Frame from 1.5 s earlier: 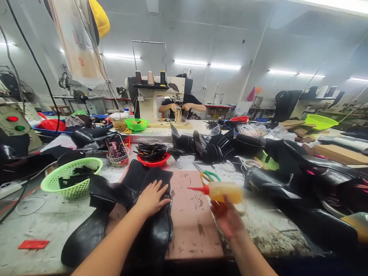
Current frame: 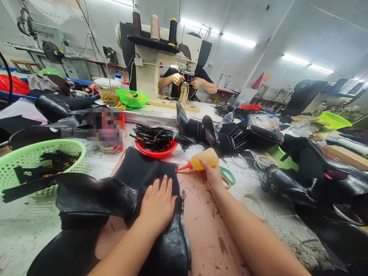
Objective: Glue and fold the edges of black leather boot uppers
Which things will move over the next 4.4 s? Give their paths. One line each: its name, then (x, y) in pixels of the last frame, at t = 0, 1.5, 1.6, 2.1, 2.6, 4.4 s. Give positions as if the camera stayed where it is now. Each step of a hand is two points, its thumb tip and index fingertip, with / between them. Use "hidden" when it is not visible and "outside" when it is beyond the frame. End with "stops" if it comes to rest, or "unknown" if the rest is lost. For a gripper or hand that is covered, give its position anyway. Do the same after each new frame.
glue squeeze bottle with red nozzle: (204, 160) (211, 179) (211, 180) (213, 191) (220, 204) hidden
black leather boot upper: (122, 211) (123, 218) (123, 219) (124, 216) stops
left hand: (172, 195)/(170, 179) (173, 194)/(171, 179) (173, 195)/(171, 180) (175, 195)/(172, 180) (175, 195)/(172, 180) (177, 248)/(177, 183)
right hand: (201, 159)/(202, 158) (206, 180)/(207, 175) (207, 182)/(207, 178) (210, 194)/(210, 190) (218, 207)/(219, 200) unknown

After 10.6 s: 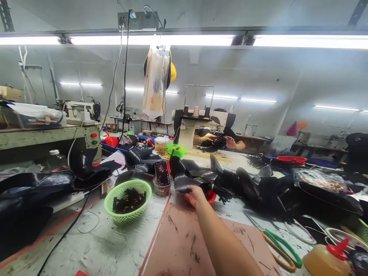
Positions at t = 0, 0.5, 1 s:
black leather boot upper: (186, 179) (199, 191) (199, 191)
right hand: (187, 180)/(185, 181) outside/(197, 268) outside

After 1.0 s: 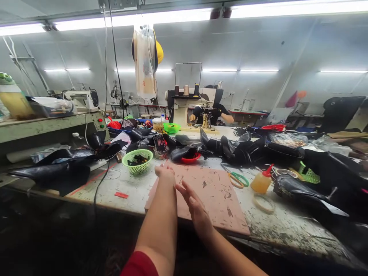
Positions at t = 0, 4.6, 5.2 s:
right hand: (189, 198)/(180, 183) (193, 253)/(195, 253) (193, 255)/(196, 256)

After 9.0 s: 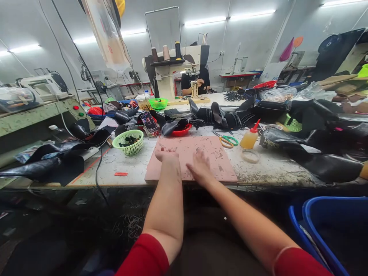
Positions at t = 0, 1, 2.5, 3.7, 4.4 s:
left hand: (158, 145)/(161, 146) (155, 149)/(160, 146) (151, 151)/(158, 150) stops
right hand: (184, 172)/(184, 158) (182, 191)/(183, 192) (181, 198)/(182, 202) (181, 201)/(180, 196) (181, 204)/(181, 201)

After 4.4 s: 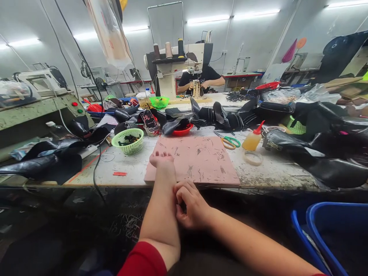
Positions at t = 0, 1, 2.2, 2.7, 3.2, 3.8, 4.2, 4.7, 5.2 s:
left hand: (150, 152)/(157, 151) (146, 152)/(153, 150) (150, 152)/(155, 151) (155, 143)/(158, 145) unknown
right hand: (182, 206)/(182, 203) (178, 207)/(181, 202) (159, 233)/(150, 218) (162, 193)/(157, 172) (147, 202)/(142, 174) (180, 213)/(177, 215) (179, 219)/(175, 222) (177, 224)/(171, 230) (182, 224)/(180, 233)

